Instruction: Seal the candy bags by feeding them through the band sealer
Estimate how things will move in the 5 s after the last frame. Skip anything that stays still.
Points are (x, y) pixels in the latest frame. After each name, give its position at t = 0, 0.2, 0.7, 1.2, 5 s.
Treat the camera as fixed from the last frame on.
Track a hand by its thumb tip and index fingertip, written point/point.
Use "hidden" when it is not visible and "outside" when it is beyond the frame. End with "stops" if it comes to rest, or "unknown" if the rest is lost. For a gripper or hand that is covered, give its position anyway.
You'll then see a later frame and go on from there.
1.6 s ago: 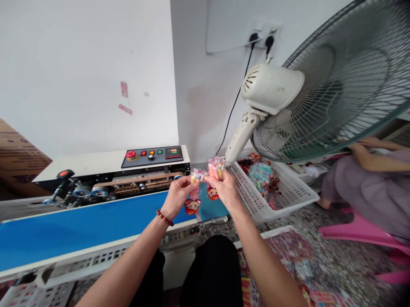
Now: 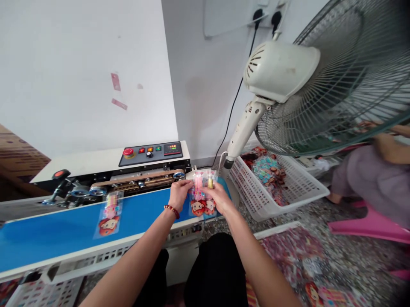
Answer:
cartoon-printed candy bag: (197, 195) (194, 193) (150, 204) (150, 204) hidden
small bunch of candy bags: (210, 192) (219, 191) (198, 196) (197, 191) hidden
left hand: (196, 181)/(193, 184) (191, 182)/(187, 185) (177, 189)/(175, 188) unknown
right hand: (199, 188)/(204, 185) (211, 186)/(216, 184) (192, 191)/(195, 187) (200, 187)/(201, 188) (294, 254)/(302, 233)

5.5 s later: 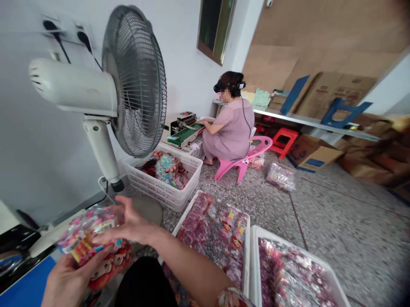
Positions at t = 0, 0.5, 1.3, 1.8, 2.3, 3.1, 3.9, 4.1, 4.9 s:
thick bunch of candy bags: (96, 246) (90, 236) (87, 244) (93, 240) (98, 236) (97, 240) (98, 240) (91, 244) (98, 237)
cartoon-printed candy bag: hidden hidden hidden hidden hidden hidden (19, 302) outside outside
right hand: (92, 253)/(111, 202) (84, 236)/(86, 227) (88, 236)/(92, 225) (88, 233)/(93, 223) (86, 231)/(94, 222) (91, 232)/(92, 225) (92, 232)/(95, 224) (84, 237)/(84, 230) (92, 229)/(94, 222)

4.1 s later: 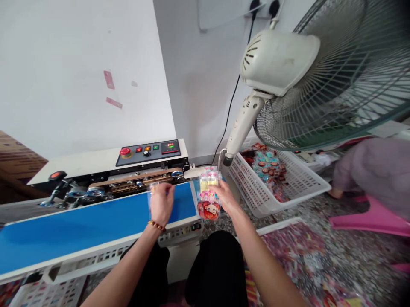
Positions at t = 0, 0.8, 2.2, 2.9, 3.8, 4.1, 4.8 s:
thick bunch of candy bags: (209, 194) (212, 192) (215, 194) (211, 198) (201, 197) (209, 196) (199, 198)
cartoon-printed candy bag: hidden (199, 192) (67, 223) hidden hidden hidden hidden
cartoon-printed candy bag: hidden hidden (184, 195) (110, 215) (110, 215) hidden hidden
cartoon-printed candy bag: hidden hidden hidden (199, 193) (150, 201) stops
cartoon-printed candy bag: hidden hidden hidden hidden hidden (197, 194) (153, 202)
left hand: (174, 186)/(173, 188) (191, 186)/(193, 189) (175, 184)/(176, 189) (196, 185)/(195, 188) (175, 186)/(174, 187) (195, 184)/(193, 188) (180, 187)/(178, 187)
right hand: (208, 186)/(208, 181) (212, 184)/(212, 179) (213, 185)/(213, 181) (209, 187)/(207, 185) (200, 185)/(200, 184) (208, 185)/(207, 184) (194, 187)/(198, 184)

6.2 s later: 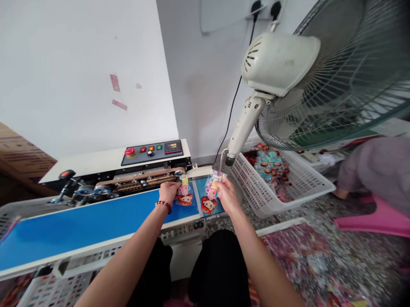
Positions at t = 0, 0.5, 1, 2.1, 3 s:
thick bunch of candy bags: (211, 194) (196, 199) (186, 199) (175, 207) (182, 206)
cartoon-printed candy bag: (184, 192) (140, 206) hidden outside hidden
left hand: (183, 181)/(180, 186) (139, 197)/(138, 200) unknown
right hand: (214, 181)/(214, 179) (198, 185)/(198, 182) (184, 186)/(186, 182) (172, 195)/(179, 189) (184, 195)/(187, 191)

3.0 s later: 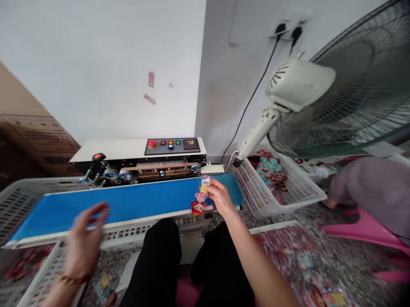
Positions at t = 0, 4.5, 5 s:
right hand: (204, 186)/(205, 184) (333, 294)/(342, 302) (343, 292)/(345, 296)

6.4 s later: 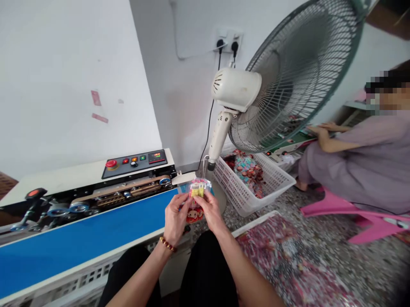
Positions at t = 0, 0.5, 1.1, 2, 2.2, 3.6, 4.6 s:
small bunch of candy bags: (197, 199) (193, 196) (206, 193) (187, 196) (191, 198) hidden hidden
cartoon-printed candy bag: hidden hidden (185, 198) (128, 215) (128, 215) hidden hidden
cartoon-printed candy bag: hidden hidden hidden hidden hidden (189, 199) (132, 215)
left hand: (192, 198)/(194, 196) (184, 193)/(186, 193) (185, 191)/(181, 196) (177, 194)/(178, 194) (183, 192)/(185, 193) (185, 188)/(181, 192) (129, 207)/(128, 205)
right hand: (194, 196)/(194, 191) (191, 194)/(193, 187) (202, 190)/(204, 184) (183, 193)/(187, 186) (187, 193)/(190, 185) (195, 192)/(197, 190) (252, 268)/(249, 265)

